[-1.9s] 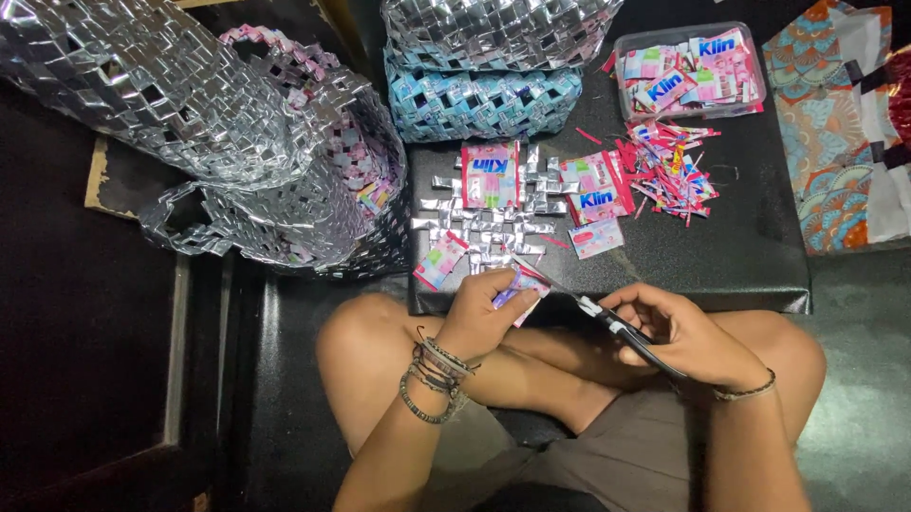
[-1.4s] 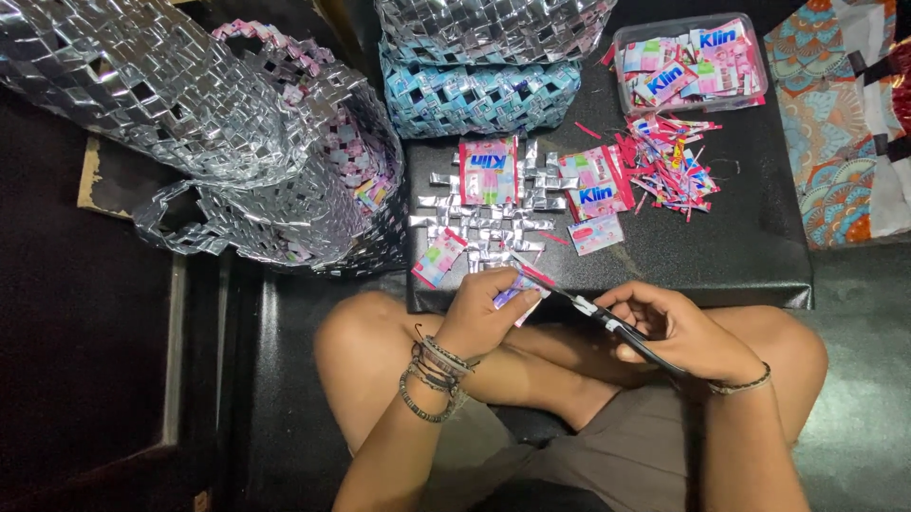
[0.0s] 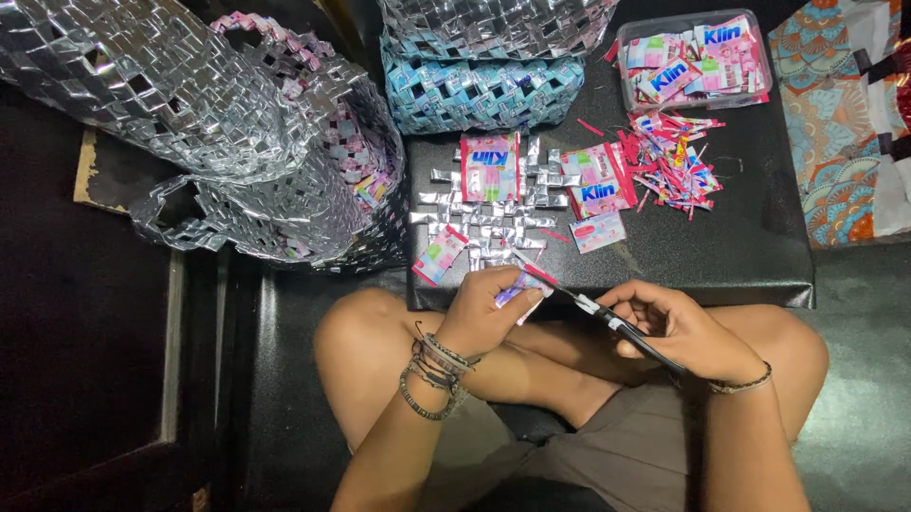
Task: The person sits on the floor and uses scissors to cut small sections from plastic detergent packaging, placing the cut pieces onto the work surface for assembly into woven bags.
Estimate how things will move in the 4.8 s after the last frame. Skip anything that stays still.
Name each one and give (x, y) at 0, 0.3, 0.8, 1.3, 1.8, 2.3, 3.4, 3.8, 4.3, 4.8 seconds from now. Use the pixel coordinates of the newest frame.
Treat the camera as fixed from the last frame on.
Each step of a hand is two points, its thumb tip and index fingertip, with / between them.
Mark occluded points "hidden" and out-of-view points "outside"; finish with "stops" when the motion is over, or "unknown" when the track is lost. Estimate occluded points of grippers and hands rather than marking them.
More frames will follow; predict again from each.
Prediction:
black and white scissors: (594, 309) (594, 308) (593, 305) (616, 256) (604, 263) (609, 270) stops
small pink and purple wrapper piece: (524, 289) (524, 287) (526, 286) (525, 281) (533, 277) (548, 286) (745, 93) hidden hidden hidden
left hand: (535, 293)/(511, 302) (533, 293)/(515, 303) (537, 296)/(509, 304) (535, 290)/(511, 304) (546, 310)/(542, 273) (573, 329)/(559, 284) (629, 203)/(618, 158) (630, 202)/(614, 155) (616, 204)/(615, 175) (380, 201)/(386, 220)
right hand: (618, 355)/(599, 312) (617, 351)/(600, 311) (616, 349)/(598, 311) (632, 312)/(651, 268) (634, 297)/(634, 262) (559, 297)/(561, 280) (734, 107)/(745, 78) (694, 95)/(702, 73) (688, 110)/(704, 68) (483, 261)/(480, 236)

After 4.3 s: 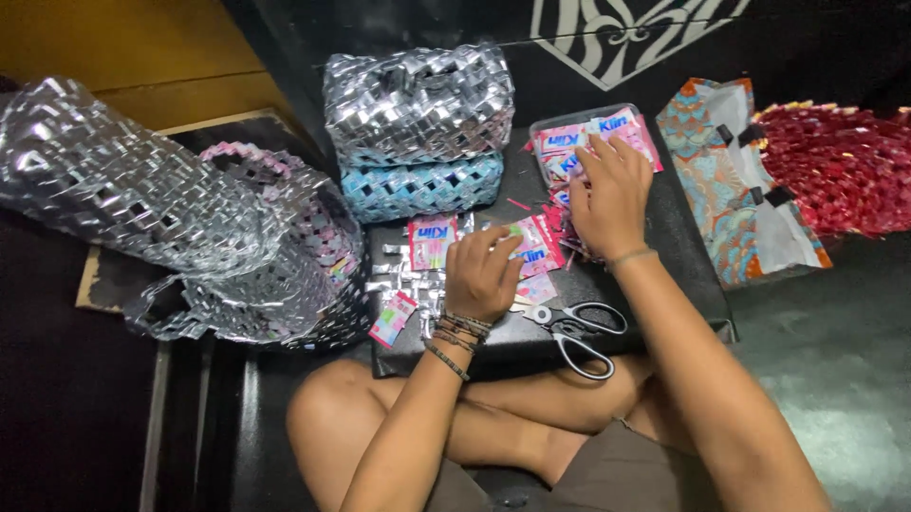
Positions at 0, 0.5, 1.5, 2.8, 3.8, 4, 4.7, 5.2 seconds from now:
small pink and green wrapper piece: (391, 319) (391, 319) (461, 295) (473, 331) (481, 330) (479, 327) (473, 326) (471, 325)
left hand: (524, 257)/(521, 235) (329, 275)/(337, 290) (431, 303)/(428, 298) (456, 321)/(452, 337) (459, 325)/(456, 342) (457, 323)/(457, 336) (452, 318)/(456, 330) (448, 317)/(455, 326)
right hand: (574, 182)/(577, 151) (426, 318)/(421, 297) (457, 310)/(462, 300) (472, 332)/(478, 355) (485, 321)/(489, 355) (487, 322)/(479, 322) (476, 334)/(479, 326) (479, 337)/(479, 333)

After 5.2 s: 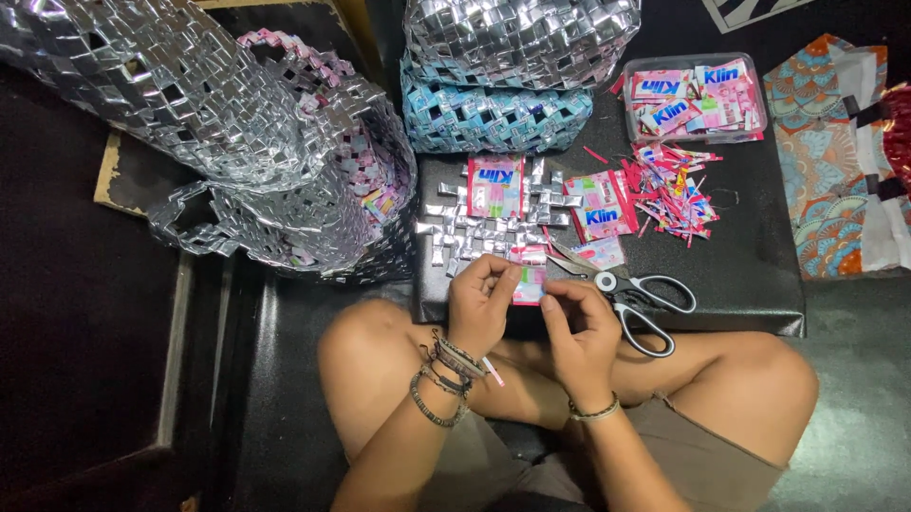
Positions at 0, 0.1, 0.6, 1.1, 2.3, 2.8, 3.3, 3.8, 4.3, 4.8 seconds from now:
black and white scissors: (609, 283) (609, 283) (609, 283) (609, 283) (609, 277) (621, 290) (596, 320) (589, 317) stops
left hand: (514, 269)/(519, 279) (516, 269)/(519, 279) (525, 273)/(528, 266) (540, 286)/(541, 295) (527, 282)/(536, 275) (529, 285)/(539, 286) (532, 295)/(540, 298) stops
right hand: (546, 296)/(548, 291) (544, 300)/(545, 296) (550, 295)/(545, 296) (542, 295)/(533, 303) (641, 329)/(642, 276) (658, 346)/(643, 295) (621, 374)/(605, 324) (610, 370)/(595, 317) stops

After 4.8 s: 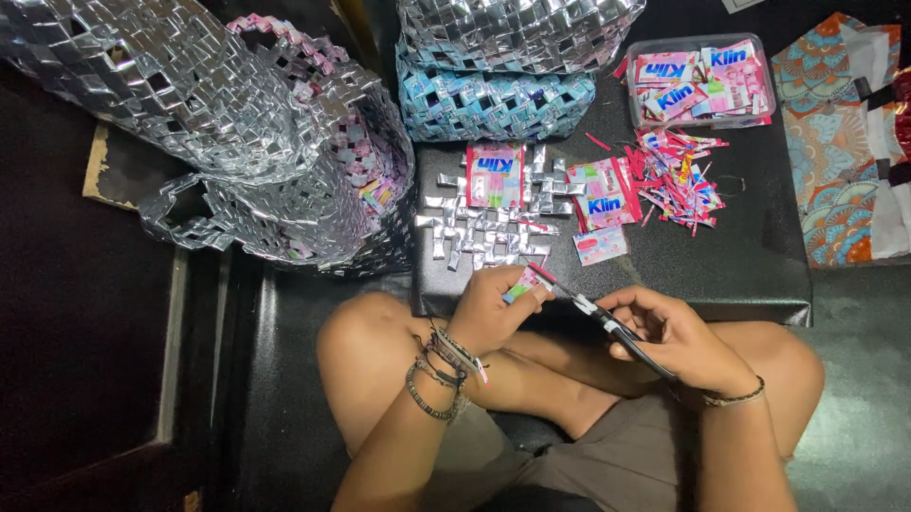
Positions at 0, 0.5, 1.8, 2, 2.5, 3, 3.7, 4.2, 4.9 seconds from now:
black and white scissors: (592, 310) (592, 310) (608, 268) (608, 268) (608, 268) (608, 268) (610, 269) (607, 270) (603, 317)
small pink and green wrapper piece: (528, 283) (528, 285) (564, 296) (564, 300) (567, 302) (546, 289) (530, 280) stops
left hand: (539, 294)/(548, 296) (540, 296)/(547, 297) (559, 294)/(561, 296) (565, 299)/(566, 303) (553, 304)/(554, 304) (545, 316)/(556, 306) (538, 283)/(547, 276) (538, 290)/(549, 287) (542, 296)/(543, 298)
right hand: (613, 356)/(599, 313) (612, 357)/(598, 313) (599, 307)/(590, 288) (603, 305)/(601, 302) (588, 314)/(609, 307) (552, 317)/(549, 305) (658, 320)/(663, 277) (638, 325)/(648, 266) (622, 376)/(612, 321)

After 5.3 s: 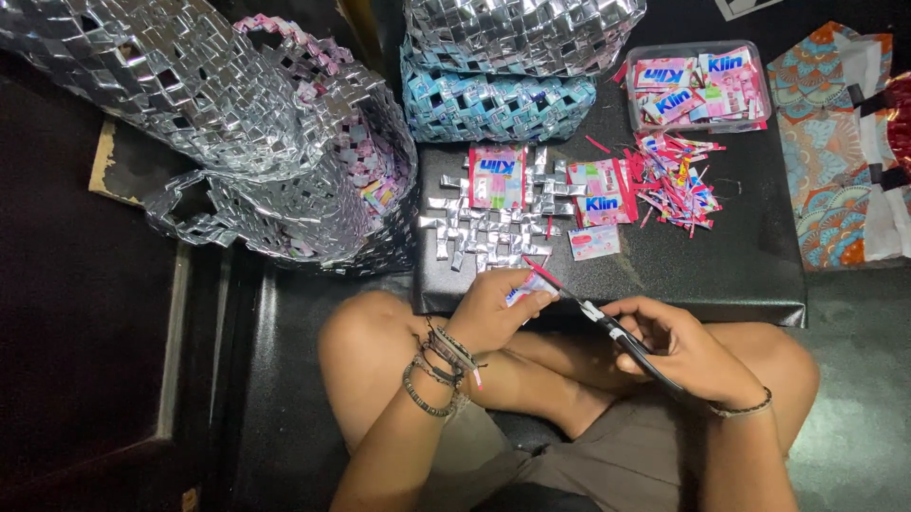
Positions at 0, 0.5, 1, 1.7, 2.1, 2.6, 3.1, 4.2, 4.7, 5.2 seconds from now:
black and white scissors: (598, 316) (598, 316) (597, 318) (599, 318) (597, 317) (606, 286) (596, 278) stops
small pink and green wrapper piece: (531, 284) (532, 284) (532, 286) (535, 286) (534, 286) (533, 289) (555, 280) (634, 273) (711, 94) hidden
left hand: (543, 298)/(548, 297) (545, 298)/(549, 298) (547, 299)/(547, 301) (546, 300)/(551, 299) (546, 300)/(551, 299) (546, 302)/(550, 293) (582, 316)/(545, 310) (569, 289)/(578, 285) (577, 222)/(568, 198) (564, 210)/(556, 189)
right hand: (619, 370)/(604, 319) (617, 368)/(604, 319) (616, 369)/(601, 322) (617, 363)/(602, 321) (617, 363)/(602, 320) (638, 337)/(636, 288) (624, 317)/(623, 286) (640, 292)/(642, 297) (698, 99)/(700, 95) (693, 99)/(687, 81)

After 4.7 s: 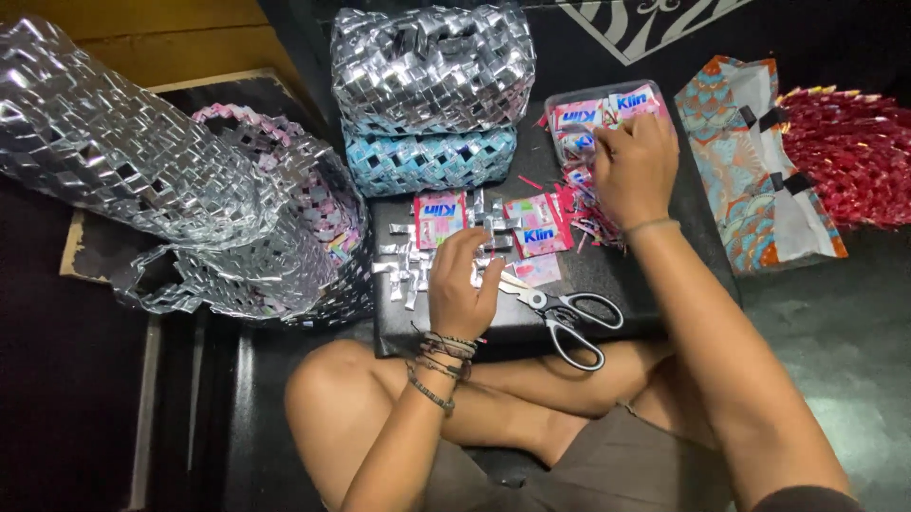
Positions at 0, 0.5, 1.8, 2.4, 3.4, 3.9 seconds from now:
pink Klin detergent sachet: (538, 225) (538, 225) (541, 203) (540, 268) (469, 297) (457, 292)
left hand: (500, 257)/(491, 237) (487, 248)/(480, 230) (455, 253)/(467, 244) (511, 294)/(507, 275) (470, 303)/(480, 310) (458, 296)/(468, 299)
right hand: (596, 139)/(597, 136) (598, 138)/(589, 124) (565, 215)/(561, 208) (566, 284)/(560, 276) (496, 312)/(499, 291) (476, 320)/(477, 295)

